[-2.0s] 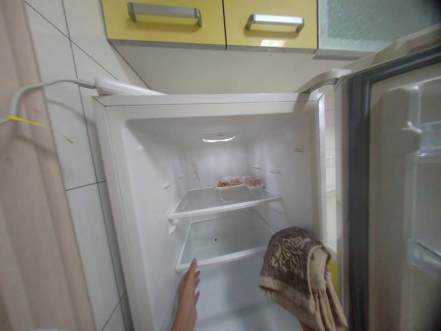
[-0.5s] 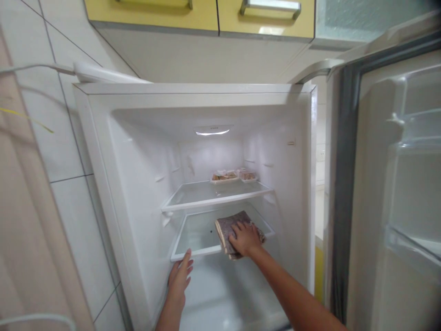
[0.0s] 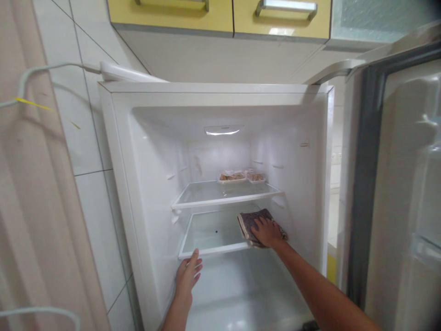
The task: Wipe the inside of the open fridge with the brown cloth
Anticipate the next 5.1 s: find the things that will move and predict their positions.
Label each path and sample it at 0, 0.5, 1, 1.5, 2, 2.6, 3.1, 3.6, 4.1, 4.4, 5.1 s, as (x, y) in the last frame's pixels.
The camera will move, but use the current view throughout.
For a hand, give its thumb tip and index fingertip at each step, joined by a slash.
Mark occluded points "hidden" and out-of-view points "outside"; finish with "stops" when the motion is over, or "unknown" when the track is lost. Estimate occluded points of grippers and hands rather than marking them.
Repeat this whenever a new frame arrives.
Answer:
brown patterned cloth: (258, 227) (251, 216) (201, 225) (238, 218) (244, 217) (202, 224) (201, 239) (262, 234) (258, 229) (254, 221) (226, 219)
left hand: (198, 249)/(198, 257) (199, 251)/(199, 260) (198, 250)/(201, 258) (198, 249)/(199, 259) (200, 248)/(205, 255) (197, 250)/(210, 263) (198, 273)/(208, 278) (208, 252)/(210, 263) (207, 247)/(209, 257) (208, 247)/(208, 257) (208, 250)/(211, 260)
right hand: (253, 227)/(255, 221) (243, 213)/(245, 209) (190, 227)/(194, 220) (229, 215)/(237, 212) (235, 215)/(237, 209) (187, 228)/(192, 221) (187, 248)/(192, 236) (253, 237)/(254, 228) (252, 231)/(253, 223) (249, 223)/(249, 216) (216, 218)/(219, 213)

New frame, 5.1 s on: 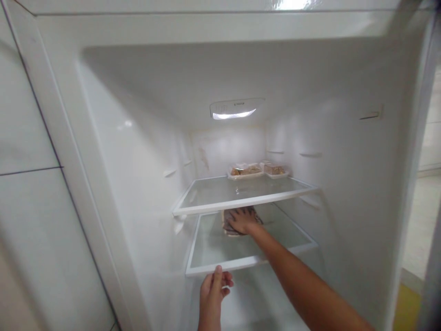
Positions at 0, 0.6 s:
brown patterned cloth: (239, 221) (232, 230)
right hand: (228, 219)/(230, 213) (223, 235)/(224, 223)

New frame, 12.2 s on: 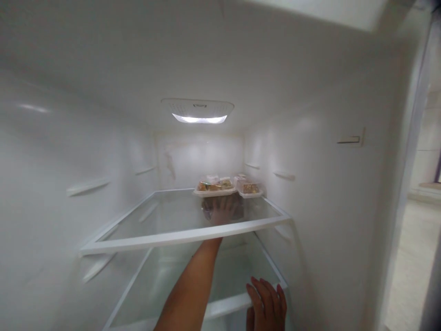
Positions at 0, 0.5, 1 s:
brown patterned cloth: hidden (171, 214) (219, 209)

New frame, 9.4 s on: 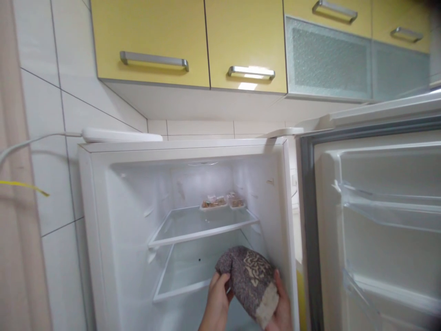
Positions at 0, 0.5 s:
brown patterned cloth: (249, 280) (245, 236)
left hand: (231, 274)/(229, 267) (167, 242)/(175, 241)
right hand: (273, 270)/(257, 271) (257, 237)/(256, 233)

